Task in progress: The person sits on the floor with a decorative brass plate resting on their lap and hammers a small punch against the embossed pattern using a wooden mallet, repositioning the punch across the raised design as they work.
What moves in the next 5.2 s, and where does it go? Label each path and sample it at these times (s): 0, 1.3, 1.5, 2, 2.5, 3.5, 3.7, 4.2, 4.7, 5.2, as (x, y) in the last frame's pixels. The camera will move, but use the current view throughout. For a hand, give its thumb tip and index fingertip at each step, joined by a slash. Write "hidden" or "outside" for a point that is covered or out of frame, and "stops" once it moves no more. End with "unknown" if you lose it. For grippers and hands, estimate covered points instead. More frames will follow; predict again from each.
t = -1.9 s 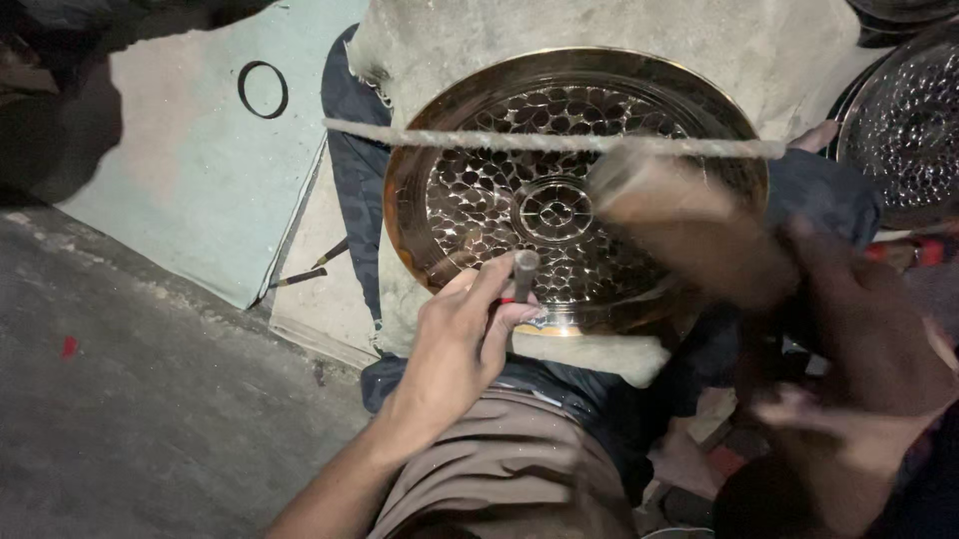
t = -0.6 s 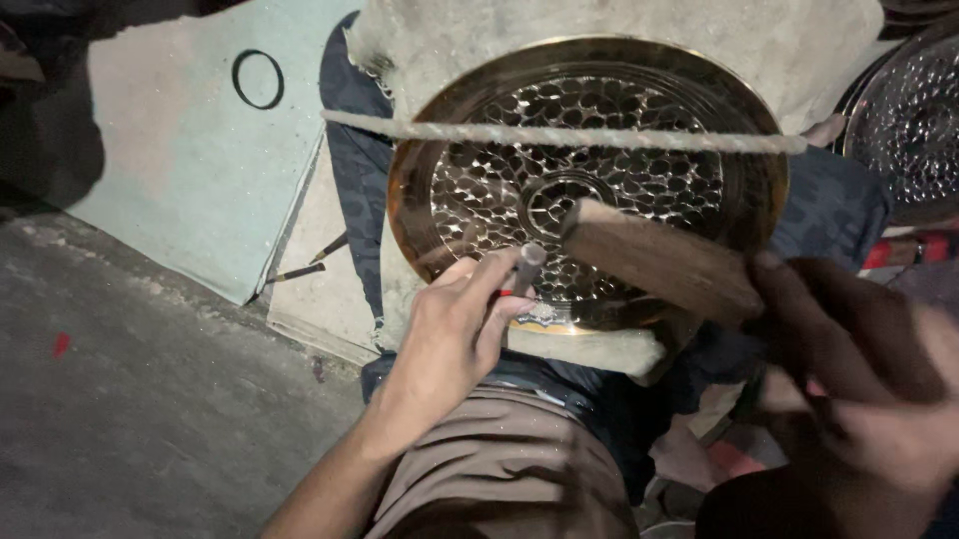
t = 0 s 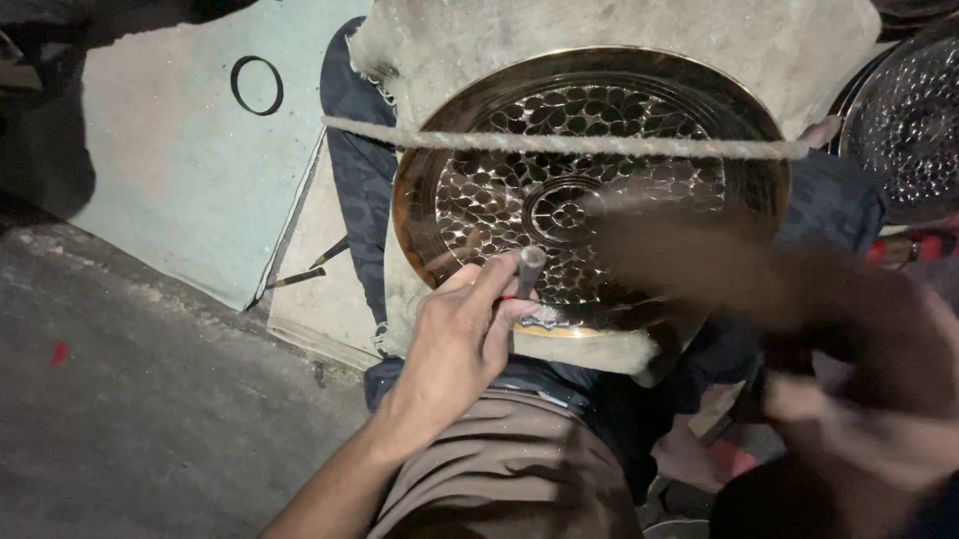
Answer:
wooden mallet: (712, 266) (735, 252) (675, 269) (845, 368) (817, 248) (638, 288) (638, 289) (666, 291) (640, 282) (831, 419)
small metal punch: (529, 274) (533, 279) (532, 278) (525, 272) (530, 263) (529, 275) (530, 275) (531, 277) (532, 278) (495, 288)
left hand: (520, 299)/(524, 249) (506, 309)/(527, 250) (502, 311)/(528, 254) (512, 303)/(520, 246) (503, 295)/(526, 238) (499, 311)/(531, 249) (499, 307)/(530, 249) (489, 317)/(537, 251) (490, 316)/(531, 256) (512, 326)/(514, 275)
right hand: (739, 345)/(747, 256) (751, 347)/(791, 269) (737, 370)/(735, 281) (744, 354)/(798, 335) (751, 335)/(810, 287) (732, 353)/(767, 285) (729, 352)/(761, 283) (738, 344)/(779, 272) (723, 372)/(717, 303) (745, 401)/(745, 368)

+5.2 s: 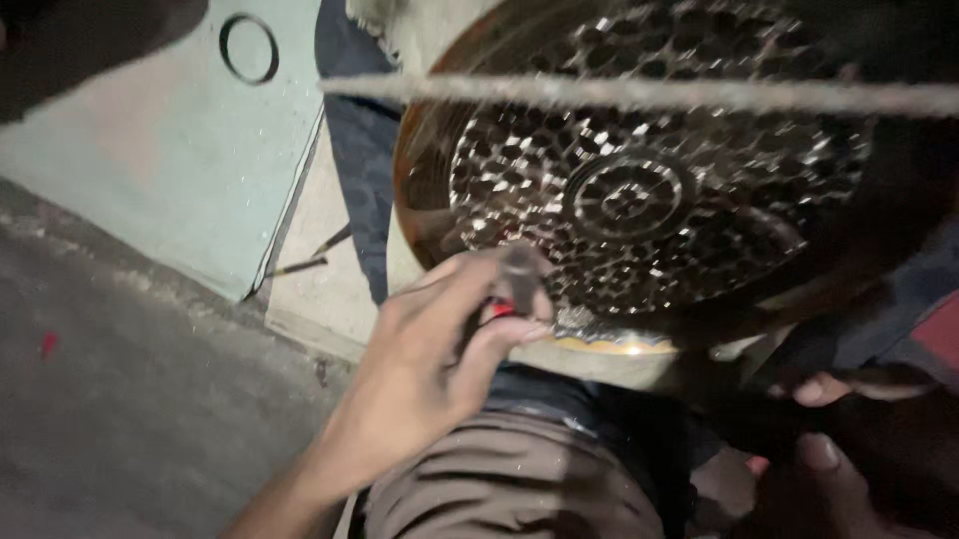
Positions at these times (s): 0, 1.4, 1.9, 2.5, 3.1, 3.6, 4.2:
wooden mallet: (884, 434) (869, 193) (909, 283) (893, 281) (895, 348) (687, 303) (795, 302)
small metal punch: (515, 284) (555, 262) (563, 259) (568, 270) (567, 274) (558, 273) (565, 268)
left hand: (533, 328)/(537, 270) (523, 297)/(549, 231) (517, 298)/(551, 228) (514, 304)/(547, 238) (505, 313)/(546, 244) (495, 319)/(553, 243) (486, 312)/(545, 232)
right hand: (784, 411)/(784, 374) (821, 336)/(820, 303) (820, 350)/(811, 321) (830, 362)/(817, 335) (807, 387)/(794, 363) (804, 396)/(795, 364) (797, 397)/(791, 360)

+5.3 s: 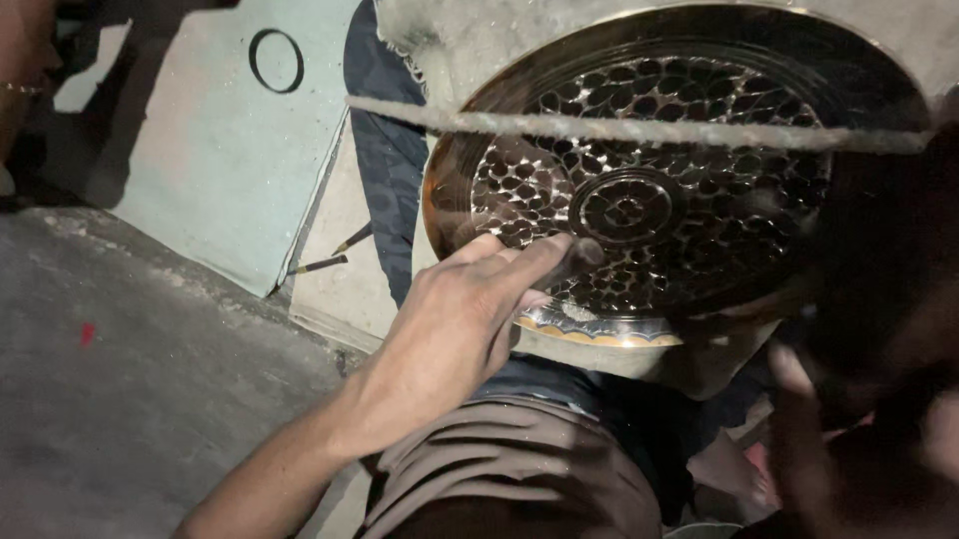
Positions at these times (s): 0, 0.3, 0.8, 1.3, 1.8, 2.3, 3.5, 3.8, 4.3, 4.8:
wooden mallet: (892, 292) (709, 296) (697, 299) (722, 282) (881, 362) (774, 281) (681, 301) (716, 315) (671, 299) (713, 303)
left hand: (499, 315)/(557, 234) (501, 311)/(562, 232) (498, 306)/(558, 237) (495, 306)/(542, 238) (492, 306)/(549, 236) (492, 306)/(547, 233) (486, 300)/(552, 229) (488, 302)/(550, 231) (496, 298)/(558, 232) (492, 284)/(552, 221)
right hand: (799, 393)/(796, 347) (783, 398)/(796, 342) (759, 411)/(779, 346) (778, 400)/(807, 309) (770, 384)/(826, 321) (763, 393)/(806, 332) (768, 405)/(807, 346) (767, 410)/(804, 350) (759, 415)/(794, 357) (764, 408)/(794, 349)

